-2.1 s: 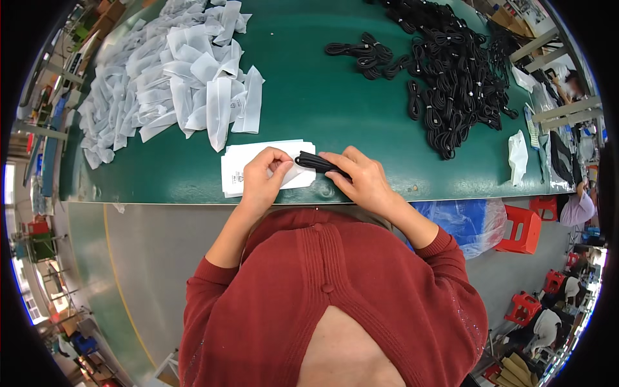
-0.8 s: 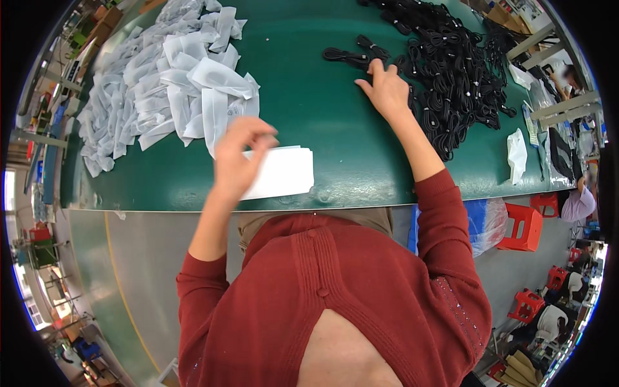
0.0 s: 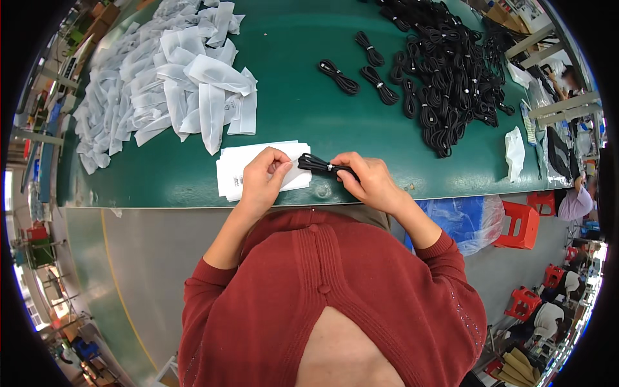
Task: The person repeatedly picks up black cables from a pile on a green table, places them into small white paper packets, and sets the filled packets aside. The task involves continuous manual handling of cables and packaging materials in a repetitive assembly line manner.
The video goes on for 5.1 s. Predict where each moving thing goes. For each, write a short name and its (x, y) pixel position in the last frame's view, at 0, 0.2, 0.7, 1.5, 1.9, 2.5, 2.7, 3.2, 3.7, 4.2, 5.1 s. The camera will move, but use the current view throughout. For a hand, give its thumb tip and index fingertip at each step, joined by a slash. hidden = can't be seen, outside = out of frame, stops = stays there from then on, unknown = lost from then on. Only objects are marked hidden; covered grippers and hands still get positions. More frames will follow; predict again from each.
coiled black cable: (339, 76) (339, 76) (339, 76) (334, 152) (330, 174) (307, 159) (296, 139) hidden hidden hidden hidden
coiled black cable: (379, 85) (379, 85) (379, 85) (379, 85) (379, 85) (379, 85) (379, 85) (371, 91) (327, 156) (325, 175) hidden
white translucent packet: (263, 171) (264, 173) (259, 121) (214, 87) (214, 87) (214, 87) (214, 87) hidden hidden hidden hidden
white translucent packet: hidden hidden hidden (266, 171) (267, 170) (276, 164) (281, 151) (203, 86) (203, 86) (203, 86) hidden
white translucent packet: hidden hidden hidden hidden hidden hidden hidden hidden (264, 172) (272, 168) (211, 73)
left hand: (289, 165)/(285, 164) (296, 171)/(292, 169) (234, 107)/(235, 103) (293, 164)/(290, 162) (297, 170)/(294, 167) (283, 154)/(280, 151) (270, 134)/(271, 132) (294, 163)/(290, 152) (292, 163)/(288, 161) (299, 167)/(296, 166) (182, 72)/(177, 61)
right hand: (341, 173)/(338, 160) (331, 175)/(326, 165) (325, 107)/(326, 85) (354, 161)/(345, 148) (345, 174)/(333, 168) (317, 168)/(307, 152) (308, 155)/(309, 133) (376, 101)/(378, 91) (346, 163)/(338, 150) (329, 174)/(323, 164) (362, 55)/(373, 39)

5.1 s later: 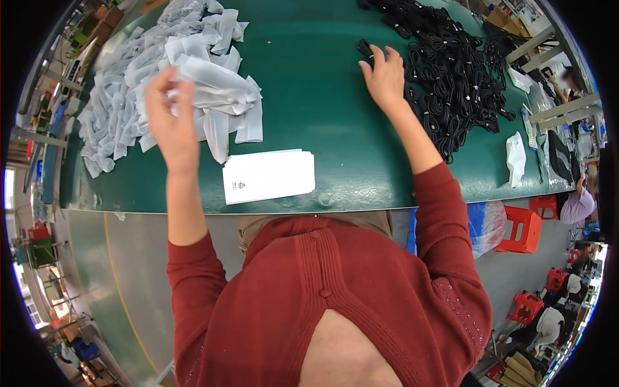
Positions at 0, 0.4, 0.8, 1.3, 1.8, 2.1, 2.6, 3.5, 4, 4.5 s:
coiled black cable: (368, 50) (348, 82) (329, 165) (323, 183) (318, 166) hidden hidden hidden hidden hidden
coiled black cable: (412, 99) (412, 99) (412, 99) (412, 99) (412, 99) (412, 99) (408, 100) (323, 185) hidden hidden
coiled black cable: (397, 75) (397, 75) (397, 75) (397, 75) (397, 75) (397, 75) (397, 75) (397, 75) (397, 75) (354, 109)
white translucent packet: (269, 176) (269, 176) (265, 179) (267, 180) (278, 175) (258, 131) (213, 126) (213, 126) hidden hidden
white translucent packet: hidden hidden hidden hidden hidden hidden (264, 179) (272, 178) (230, 120) (212, 116)
left hand: (185, 82)/(180, 71) (302, 177)/(298, 171) (290, 170)/(288, 171) (294, 174)/(292, 170) (294, 162)/(291, 159) (231, 114)/(226, 103) (302, 182)/(298, 171) (303, 182)/(300, 180) (205, 92)/(209, 89) (304, 182)/(300, 174)
right hand: (362, 62)/(373, 46) (359, 88)/(361, 81) (347, 164)/(340, 155) (334, 178)/(324, 175) (315, 172)/(321, 152) (339, 123)/(347, 104) (402, 110)/(410, 102) (325, 178)/(320, 173) (351, 90)/(358, 71) (367, 114)/(367, 110)

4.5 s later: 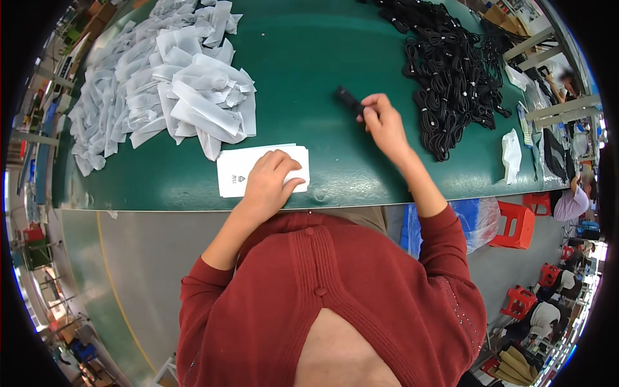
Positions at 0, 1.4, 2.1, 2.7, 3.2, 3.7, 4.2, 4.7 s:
coiled black cable: (352, 103) (305, 157) hidden hidden hidden hidden hidden hidden
coiled black cable: hidden hidden hidden (337, 161) (325, 173) (324, 181) (315, 165) (279, 144)
coiled black cable: hidden hidden (391, 98) (353, 88) stops
white translucent packet: (259, 171) (281, 159) (205, 118) (205, 118) (205, 118) (205, 118) (205, 118) hidden
white translucent packet: hidden hidden hidden (263, 169) (265, 170) (268, 170) (269, 159) (277, 135)
left hand: (300, 177)/(296, 168) (281, 149)/(278, 150) (283, 156)/(280, 145) (290, 166)/(287, 165) (294, 169)/(291, 167) (295, 177)/(294, 175) (289, 162)/(284, 160) (254, 112)/(275, 105)
right hand: (365, 109)/(365, 104) (319, 169)/(318, 145) (402, 125)/(411, 109) (338, 160)/(326, 138) (324, 178)/(315, 162) (321, 160)/(327, 165) (300, 164)/(314, 157) (296, 168)/(300, 135)

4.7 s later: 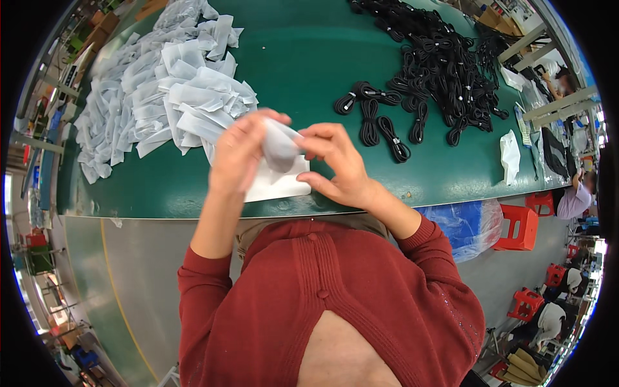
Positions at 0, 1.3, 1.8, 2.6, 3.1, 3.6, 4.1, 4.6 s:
coiled black cable: (368, 123) (327, 184) (327, 189) (342, 158) (321, 180) (320, 176) (298, 150) (289, 138)
white translucent packet: (279, 145) (262, 53) stops
white translucent packet: hidden (263, 179) (264, 181) (265, 178) (264, 177) (264, 164) (257, 160) (289, 143)
left hand: (256, 124)/(275, 116) (293, 179)/(291, 178) (292, 189)/(290, 187) (279, 171)/(276, 169) (281, 173)/(278, 171) (290, 175)/(286, 173) (280, 151)/(273, 150) (279, 142)/(275, 144)
right hand: (297, 176)/(300, 144) (344, 178)/(338, 172) (340, 174)/(331, 185) (348, 172)/(354, 151) (335, 186)/(331, 183) (320, 184)/(315, 169) (308, 145)/(314, 134) (294, 154)/(297, 129)

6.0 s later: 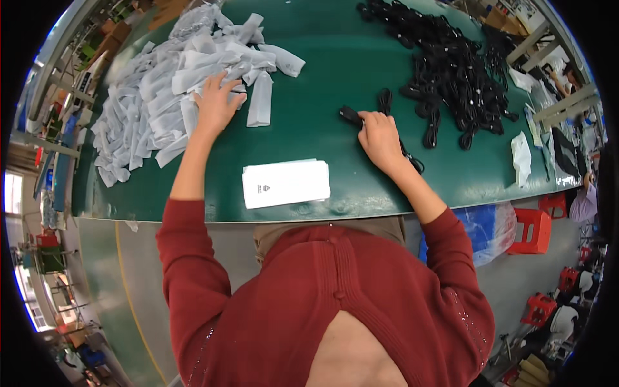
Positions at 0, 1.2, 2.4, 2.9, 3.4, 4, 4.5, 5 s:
coiled black cable: (354, 117) (340, 194) hidden hidden hidden hidden hidden hidden
coiled black cable: (411, 160) (411, 160) (355, 172) (355, 178) (344, 192) (335, 152) hidden hidden
white translucent packet: (285, 184) (294, 186) (261, 125) stops
white translucent packet: hidden hidden (291, 183) (293, 184) (312, 177) (328, 172) (326, 159) (270, 92)
left hand: (241, 96)/(236, 84) (318, 189)/(315, 186) (314, 186)/(311, 182) (311, 181)/(307, 179) (321, 190)/(319, 187) (309, 154)/(308, 155) (300, 126)/(308, 125) (316, 187)/(312, 172)
right hand: (364, 127)/(361, 112) (339, 189)/(337, 188) (362, 175)/(358, 166) (356, 188)/(355, 170) (345, 180)/(344, 184) (329, 163)/(337, 145) (320, 155)/(320, 150) (381, 128)/(390, 115)

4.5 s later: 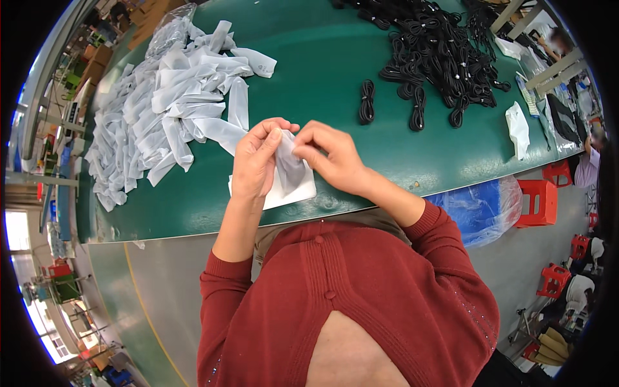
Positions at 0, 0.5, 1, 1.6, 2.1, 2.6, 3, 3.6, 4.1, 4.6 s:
coiled black cable: (367, 102) (368, 95) (333, 172) (329, 183) hidden hidden hidden hidden hidden hidden
coiled black cable: (418, 109) (418, 109) (418, 109) (418, 109) (418, 109) (356, 139) (324, 171) (328, 184) (298, 150) hidden
white translucent packet: (288, 163) (223, 105) (223, 105) (223, 105) (223, 105) (223, 105) (223, 105) (223, 105) hidden hidden
white translucent packet: hidden (270, 187) (274, 185) (278, 184) (212, 116) (207, 123) (207, 123) (207, 123) (207, 123) hidden
white translucent packet: hidden hidden hidden hidden (275, 186) (268, 189) (269, 189) (271, 189) (290, 158) (227, 113)
left hand: (273, 128)/(282, 126) (302, 185)/(296, 171) (294, 176)/(291, 175) (302, 181)/(299, 180) (190, 113)/(185, 104) (293, 190)/(286, 176) (297, 178)/(294, 176) (304, 185)/(302, 182) (274, 143)/(273, 141) (299, 181)/(294, 173)
right hand: (298, 154)/(297, 149) (364, 115)/(372, 101) (350, 177)/(340, 165) (329, 182)/(319, 175) (407, 111)/(424, 96) (376, 145)/(369, 138) (339, 175)/(331, 159) (336, 174)/(331, 174) (325, 162)/(326, 140) (399, 88)/(407, 69)

